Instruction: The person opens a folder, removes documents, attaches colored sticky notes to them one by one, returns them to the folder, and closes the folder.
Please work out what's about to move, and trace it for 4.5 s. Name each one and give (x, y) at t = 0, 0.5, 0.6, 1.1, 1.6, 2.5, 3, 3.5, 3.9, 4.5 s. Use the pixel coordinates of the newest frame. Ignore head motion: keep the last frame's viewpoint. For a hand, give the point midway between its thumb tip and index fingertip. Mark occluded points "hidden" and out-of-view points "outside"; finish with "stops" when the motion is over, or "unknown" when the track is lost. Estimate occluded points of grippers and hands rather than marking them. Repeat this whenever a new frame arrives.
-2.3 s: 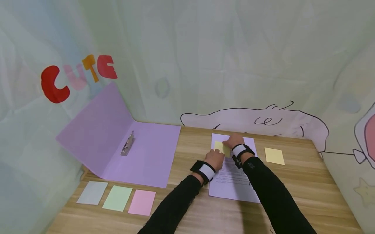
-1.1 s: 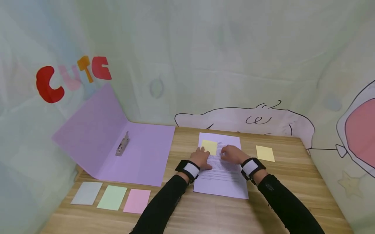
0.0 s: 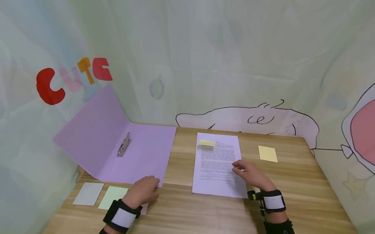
pink sticky note pad: (144, 209) (144, 203) (143, 203) (150, 201) (195, 174) (220, 154) (222, 155) (221, 157) (220, 160) (218, 161)
left hand: (151, 190) (137, 200) (137, 199) (148, 188) (189, 162) (212, 152) (216, 158) (215, 156) (213, 155) (208, 152)
right hand: (225, 167) (226, 166) (226, 166) (227, 165) (211, 164) (217, 158) (218, 158) (217, 157) (215, 159) (213, 160)

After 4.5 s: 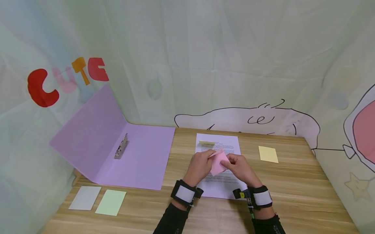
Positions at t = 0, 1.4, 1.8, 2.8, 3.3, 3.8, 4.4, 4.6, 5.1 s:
pink sticky note pad: (219, 164) (230, 160) (247, 155) (290, 154) hidden hidden (293, 159) stops
pink sticky note: (216, 153) (201, 146) (205, 148) (210, 167) (212, 168) (212, 170) (218, 176) (221, 177) (221, 179)
left hand: (208, 154) (193, 146) (197, 150) (204, 166) (204, 169) (204, 170) (209, 174) stops
right hand: (213, 162) (228, 159) (244, 154) (287, 158) unknown

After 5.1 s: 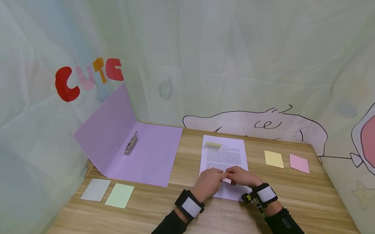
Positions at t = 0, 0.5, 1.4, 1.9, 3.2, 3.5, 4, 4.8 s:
left hand: (217, 175) (213, 185) (221, 185) (221, 186) (222, 187) (222, 187) (218, 190) (217, 191)
right hand: (216, 176) (222, 173) (225, 174) (223, 172) (225, 170) (231, 171) (235, 173) (234, 182)

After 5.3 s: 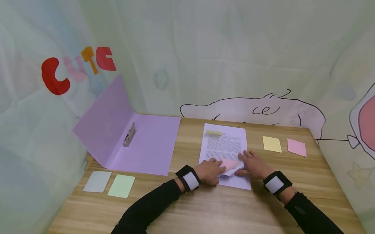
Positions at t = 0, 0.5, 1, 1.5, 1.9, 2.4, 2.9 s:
printed sheet with sticky notes: (224, 151) (224, 144) (215, 142) (202, 129) (194, 125) (187, 127) (182, 130)
printed document pages: (234, 181) (234, 181) (222, 169) (226, 178) (226, 178) (225, 181) (225, 178)
left hand: (215, 173) (209, 157) (199, 146) (178, 132) (167, 130) (158, 130) (153, 131)
right hand: (230, 163) (231, 163) (230, 173) (230, 179) (230, 180) (231, 183) (230, 185)

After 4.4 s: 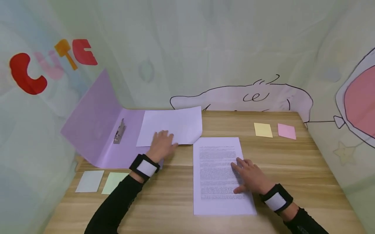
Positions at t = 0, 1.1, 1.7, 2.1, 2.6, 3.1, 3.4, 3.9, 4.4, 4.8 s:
green sticky note pad: (113, 181) (113, 181) (120, 183) (120, 183) (121, 178) (155, 158) (182, 150) (213, 144) (224, 138) (226, 137)
left hand: (169, 143) (169, 176) (113, 178) (113, 177) (116, 170) (149, 152) (174, 143) (204, 136) (215, 140) (218, 144)
right hand: (224, 177) (225, 171) (231, 165) (232, 165) (234, 165) (229, 160) (220, 157) (211, 150) (217, 145) (220, 146)

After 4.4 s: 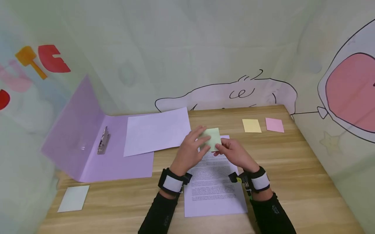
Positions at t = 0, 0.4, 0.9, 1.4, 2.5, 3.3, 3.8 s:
green sticky note pad: (212, 139) (213, 139) (213, 138) (214, 141) (212, 147) (229, 145) (254, 144)
green sticky note: hidden hidden hidden hidden (203, 141) (190, 131) (199, 139)
left hand: (203, 141) (207, 146) (206, 145) (206, 145) (199, 140) (184, 130) (191, 138)
right hand: (206, 146) (209, 147) (207, 146) (206, 146) (207, 146) (226, 143) (251, 142)

